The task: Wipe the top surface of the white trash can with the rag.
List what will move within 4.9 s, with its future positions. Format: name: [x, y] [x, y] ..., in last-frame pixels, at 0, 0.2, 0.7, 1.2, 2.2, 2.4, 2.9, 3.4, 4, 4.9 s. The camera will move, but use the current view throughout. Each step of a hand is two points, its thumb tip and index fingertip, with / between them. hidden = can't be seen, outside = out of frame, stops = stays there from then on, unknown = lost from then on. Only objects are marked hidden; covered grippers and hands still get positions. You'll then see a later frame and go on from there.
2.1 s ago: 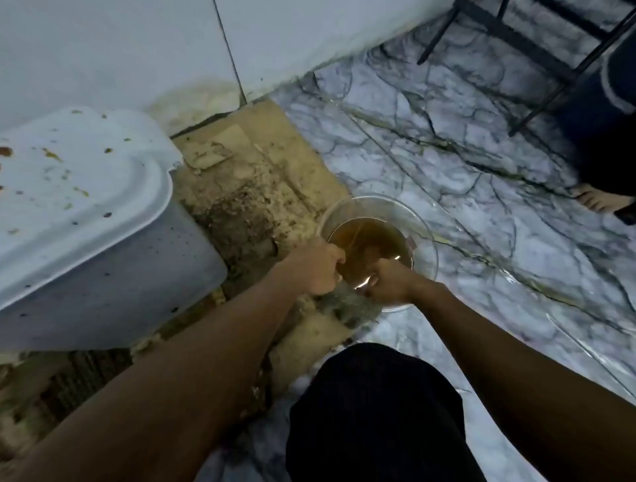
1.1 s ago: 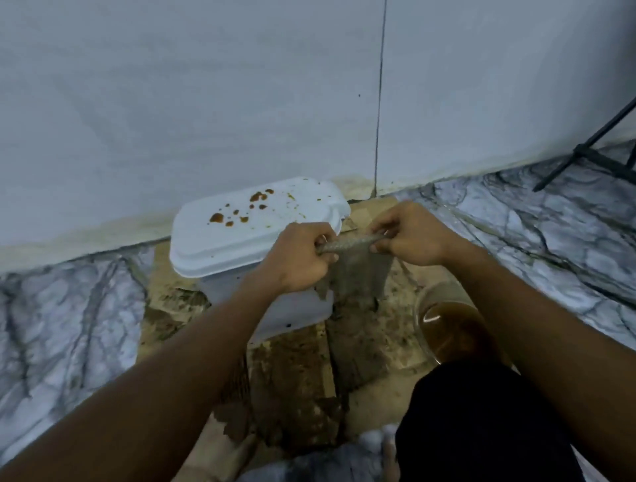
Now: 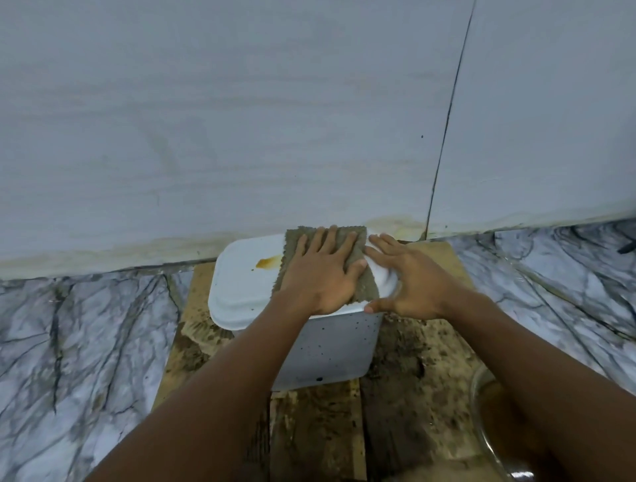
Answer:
grey-brown rag: [324, 262] [281, 264] [304, 275] [326, 255] [257, 264] [299, 267] [306, 278] [309, 277] [237, 297] [290, 274]
left hand: [361, 258]/[353, 228] [314, 255]/[304, 229] [342, 270]/[332, 237] [362, 249]/[348, 223] [280, 255]/[264, 232] [334, 255]/[314, 229] [351, 281]/[336, 238] [354, 283]/[343, 240] [264, 288]/[250, 261] [329, 263]/[309, 234]

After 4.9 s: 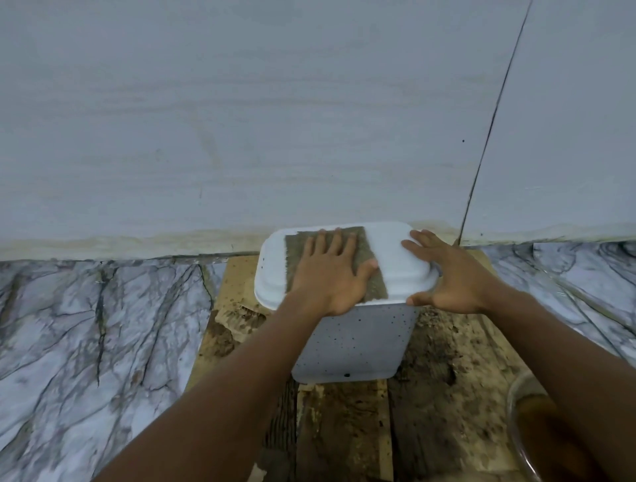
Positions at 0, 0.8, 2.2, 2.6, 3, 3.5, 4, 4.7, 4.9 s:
grey-brown rag: [333, 265] [360, 264] [381, 262] [376, 265] [367, 238] [312, 242] [355, 233] [304, 246] [336, 242]
left hand: [374, 256]/[352, 229] [334, 267]/[320, 236] [338, 262]/[319, 238] [412, 259]/[402, 232] [392, 230]/[385, 212] [326, 230]/[311, 222] [377, 217]/[362, 230] [318, 233]/[306, 225] [363, 233]/[350, 218]
right hand: [404, 299]/[405, 234] [342, 257]/[336, 233] [354, 259]/[364, 229] [411, 246]/[419, 220] [395, 295]/[406, 233] [394, 298]/[405, 235] [388, 292]/[403, 229] [374, 299]/[381, 240] [374, 297]/[381, 240]

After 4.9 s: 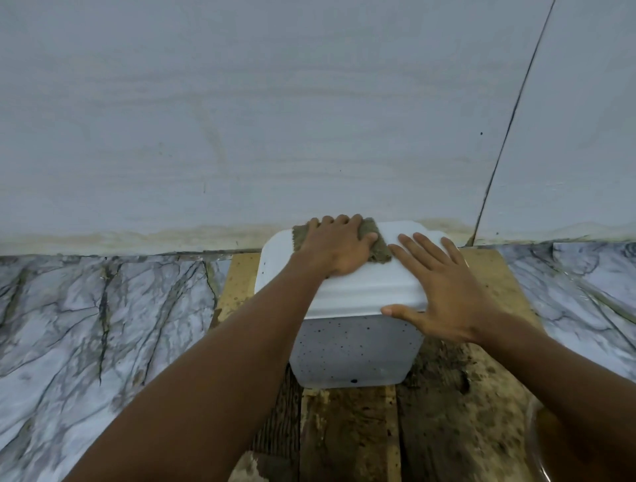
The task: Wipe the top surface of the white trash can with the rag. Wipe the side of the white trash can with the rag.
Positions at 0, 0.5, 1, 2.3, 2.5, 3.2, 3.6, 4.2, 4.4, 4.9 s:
grey-brown rag: [343, 241] [293, 245] [285, 270] [301, 236] [301, 252] [319, 250] [382, 257] [375, 257] [378, 311] [333, 262]
white lidded trash can: [350, 305] [350, 304] [352, 304] [346, 275] [345, 272] [347, 267] stops
left hand: [373, 232]/[359, 216] [301, 224]/[283, 230] [281, 252]/[265, 244] [321, 247]/[305, 214] [319, 257]/[297, 230] [346, 254]/[324, 227] [408, 272]/[404, 240] [400, 271]/[389, 235] [393, 331]/[394, 296] [361, 272]/[342, 241]
right hand: [385, 303]/[393, 241] [385, 303]/[392, 239] [385, 302]/[391, 241] [363, 214]/[375, 195] [364, 212]/[375, 192] [374, 204]/[379, 188] stops

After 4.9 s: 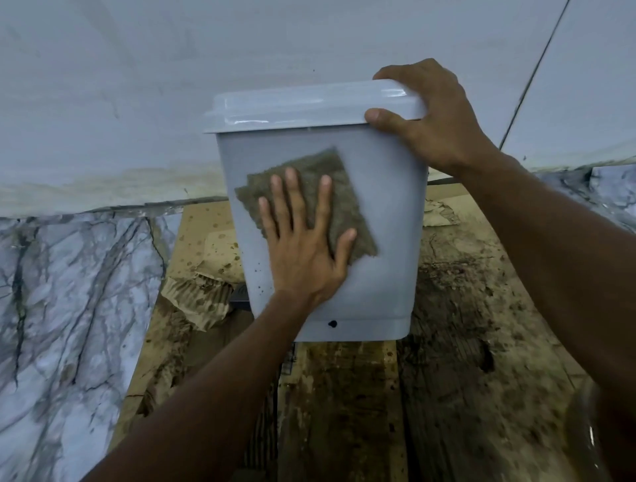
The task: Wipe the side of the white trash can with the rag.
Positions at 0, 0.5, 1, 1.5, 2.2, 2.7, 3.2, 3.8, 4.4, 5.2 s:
grey-brown rag: [306, 211] [281, 206] [287, 305] [376, 279] [301, 180] [385, 286] [278, 231] [323, 295] [292, 249] [229, 194]
white lidded trash can: [324, 211] [323, 207] [323, 208] [324, 210] [324, 212] [321, 212] [325, 212] [326, 213] [328, 214] [325, 234]
left hand: [349, 223]/[318, 176] [315, 215]/[271, 175] [313, 308]/[279, 274] [407, 299]/[404, 252] [342, 162]/[286, 138] [403, 311]/[412, 269] [310, 233]/[264, 195] [351, 310]/[342, 264] [326, 254]/[289, 213] [196, 184]/[175, 175]
right hand: [369, 108]/[375, 77] [369, 106]/[374, 78] [372, 106]/[378, 78] [373, 109]/[377, 78] [378, 103]/[378, 77] [377, 103]/[376, 76] [375, 103]/[378, 76] [376, 104]/[378, 77] [380, 103]/[383, 76] [388, 129]/[394, 94]

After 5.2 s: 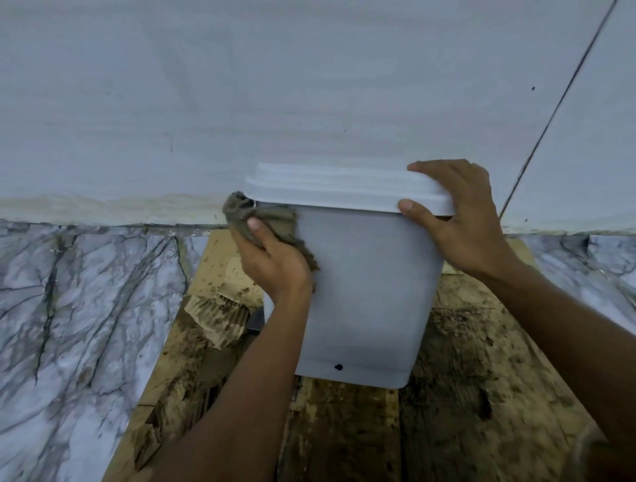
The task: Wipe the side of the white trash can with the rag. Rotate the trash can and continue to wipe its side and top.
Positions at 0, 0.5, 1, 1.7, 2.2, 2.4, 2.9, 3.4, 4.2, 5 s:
grey-brown rag: [270, 231] [308, 212] [298, 255] [342, 243] [326, 197] [309, 218] [311, 276] [343, 275] [313, 222] [346, 202]
white lidded trash can: [348, 272] [351, 291] [359, 336] [372, 318] [346, 295] [340, 314] [351, 362] [374, 359] [332, 255] [339, 247]
left hand: [248, 221]/[228, 211] [359, 177]/[350, 193] [344, 240]/[318, 190] [395, 230]/[370, 185] [366, 182]/[357, 162] [349, 209]/[346, 175] [366, 275]/[352, 206] [388, 264]/[377, 216] [325, 223]/[296, 179] [381, 214]/[369, 159]
right hand: [408, 196]/[413, 169] [403, 254]/[420, 205] [423, 364]/[420, 233] [440, 367]/[438, 231] [346, 290]/[399, 203] [342, 374]/[384, 239] outside/[379, 370] [422, 465]/[410, 306] [311, 135]/[340, 124] [338, 125]/[345, 107]

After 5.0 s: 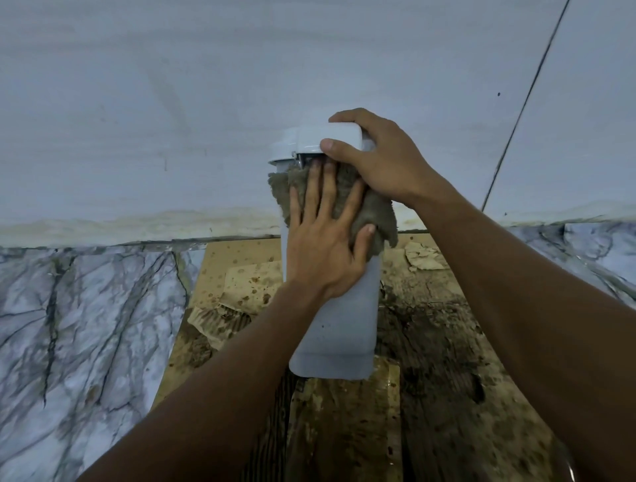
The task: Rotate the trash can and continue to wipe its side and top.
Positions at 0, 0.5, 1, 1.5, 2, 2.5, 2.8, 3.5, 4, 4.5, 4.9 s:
grey-brown rag: [335, 209] [334, 254] [334, 210] [330, 287] [316, 335] [341, 266] [323, 293] [350, 333] [327, 243] [319, 263] [278, 197]
white lidded trash can: [332, 250] [329, 249] [329, 246] [326, 240] [329, 240] [331, 241] [328, 240] [331, 239] [333, 242] [333, 249] [330, 288]
left hand: [367, 218]/[353, 169] [364, 267]/[350, 218] [364, 221]/[339, 173] [359, 305]/[351, 257] [340, 354]/[332, 307] [378, 291]/[360, 242] [347, 309]/[313, 256] [374, 361]/[382, 316] [339, 249]/[305, 208] [328, 258]/[281, 226] [263, 172]/[266, 164]
right hand: [323, 142]/[329, 125] [320, 142]/[324, 122] [322, 138]/[325, 121] [323, 131]/[328, 116] [324, 131]/[328, 115] [328, 131]/[331, 115] [324, 131]/[329, 115] [329, 131]/[334, 116] [329, 131]/[333, 117] [331, 139]/[335, 121] [327, 193]/[330, 161]

